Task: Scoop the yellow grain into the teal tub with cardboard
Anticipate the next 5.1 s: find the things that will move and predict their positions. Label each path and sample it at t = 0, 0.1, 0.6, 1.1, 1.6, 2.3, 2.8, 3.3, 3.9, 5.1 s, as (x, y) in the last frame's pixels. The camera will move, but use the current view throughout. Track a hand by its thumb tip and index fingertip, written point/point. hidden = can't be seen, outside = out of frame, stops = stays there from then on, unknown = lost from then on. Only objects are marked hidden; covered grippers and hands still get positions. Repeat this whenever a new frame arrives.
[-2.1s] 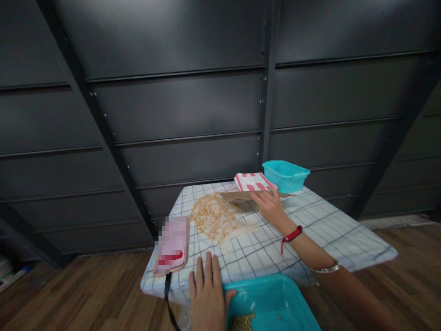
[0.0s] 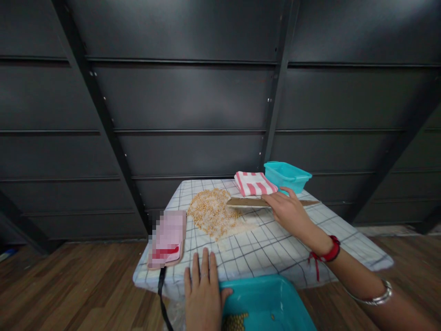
brown cardboard sheet: (269, 203) (271, 204) (274, 209) (273, 214) (274, 222) (279, 223) (275, 229) (271, 229) (275, 233) (277, 237)
right hand: (276, 205)/(260, 201) (277, 206)/(261, 203) (286, 212)/(269, 209) (288, 214)/(271, 213) (291, 221)/(273, 220) (296, 224)/(278, 222) (294, 229)/(275, 229) (287, 229)/(270, 230) (292, 234)/(274, 235) (295, 238)/(277, 242)

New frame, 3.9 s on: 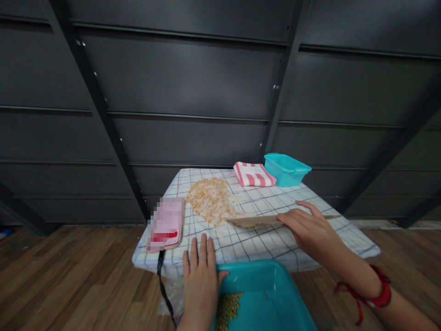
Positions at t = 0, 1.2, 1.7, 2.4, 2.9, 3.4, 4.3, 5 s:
brown cardboard sheet: (277, 221) (278, 224) (285, 227) (294, 231) (293, 239) (307, 245) (305, 232) (298, 246)
right hand: (294, 221)/(276, 222) (298, 226)/(279, 229) (311, 231)/(287, 232) (319, 237)/(295, 235) (327, 244)/(301, 242) (347, 249)/(318, 248) (338, 238)/(311, 235) (331, 249)/(309, 250)

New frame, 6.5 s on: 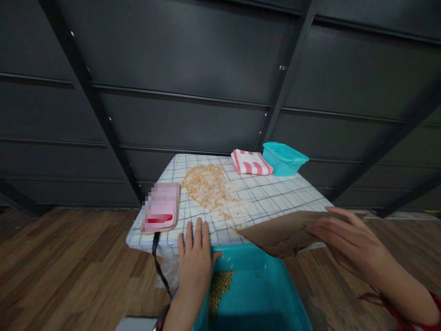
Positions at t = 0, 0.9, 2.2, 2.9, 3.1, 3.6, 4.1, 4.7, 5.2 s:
brown cardboard sheet: (294, 232) (296, 234) (295, 233) (287, 237) (291, 246) (291, 238) (290, 234) (286, 223) (288, 223)
right hand: (328, 235)/(306, 236) (329, 236)/(308, 236) (327, 237)/(307, 236) (318, 243)/(298, 240) (325, 250)/(304, 246) (325, 245)/(304, 241) (325, 242)/(305, 240) (318, 230)/(298, 229) (320, 232)/(298, 230)

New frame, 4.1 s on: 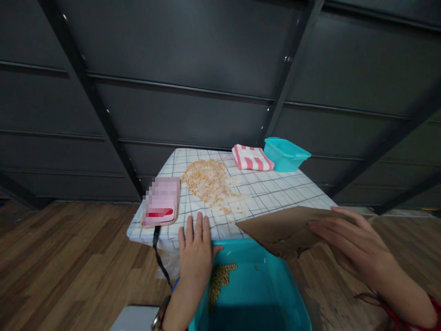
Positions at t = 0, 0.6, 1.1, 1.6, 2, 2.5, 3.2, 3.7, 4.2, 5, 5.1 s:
brown cardboard sheet: (293, 229) (289, 218) (291, 218) (286, 223) (286, 230) (290, 235) (289, 226) (292, 210) (291, 210) (293, 216) (292, 217)
right hand: (329, 237)/(308, 235) (321, 225)/(301, 224) (323, 227)/(302, 225) (314, 228)/(298, 228) (312, 236)/(297, 236) (324, 243)/(305, 242) (317, 235)/(300, 232) (323, 218)/(302, 217) (324, 219)/(302, 218) (326, 224)/(304, 222) (323, 224)/(301, 222)

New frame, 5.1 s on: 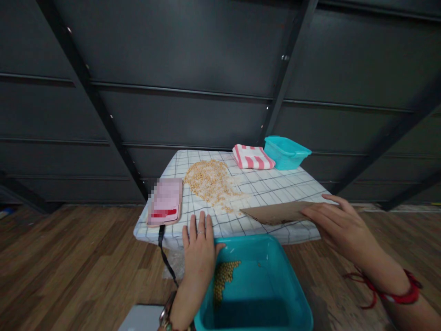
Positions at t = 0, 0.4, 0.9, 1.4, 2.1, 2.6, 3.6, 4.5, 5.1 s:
brown cardboard sheet: (289, 211) (289, 219) (287, 221) (292, 221) (291, 220) (289, 235) (266, 207) (268, 214) (278, 216)
right hand: (319, 217)/(298, 216) (320, 224)/(299, 222) (318, 225)/(298, 225) (330, 226)/(304, 226) (325, 224)/(303, 223) (324, 238)/(303, 237) (294, 207)/(274, 209) (298, 213)/(276, 216) (312, 217)/(288, 219)

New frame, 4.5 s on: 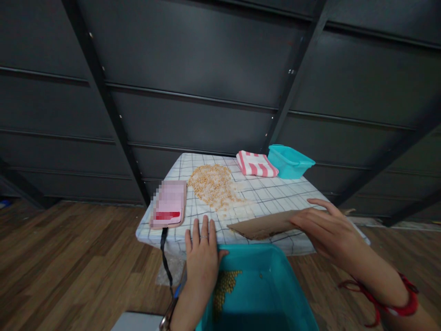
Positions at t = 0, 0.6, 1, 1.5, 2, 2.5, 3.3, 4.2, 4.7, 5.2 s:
brown cardboard sheet: (280, 222) (290, 225) (291, 220) (290, 225) (284, 226) (286, 233) (285, 229) (289, 221) (281, 213) (281, 212)
right hand: (311, 224)/(288, 225) (325, 228)/(301, 229) (324, 224)/(300, 223) (324, 229)/(301, 229) (318, 228)/(295, 228) (323, 235)/(299, 235) (320, 232)/(297, 232) (313, 231)/(298, 234) (299, 220)/(286, 222) (306, 211)/(288, 218)

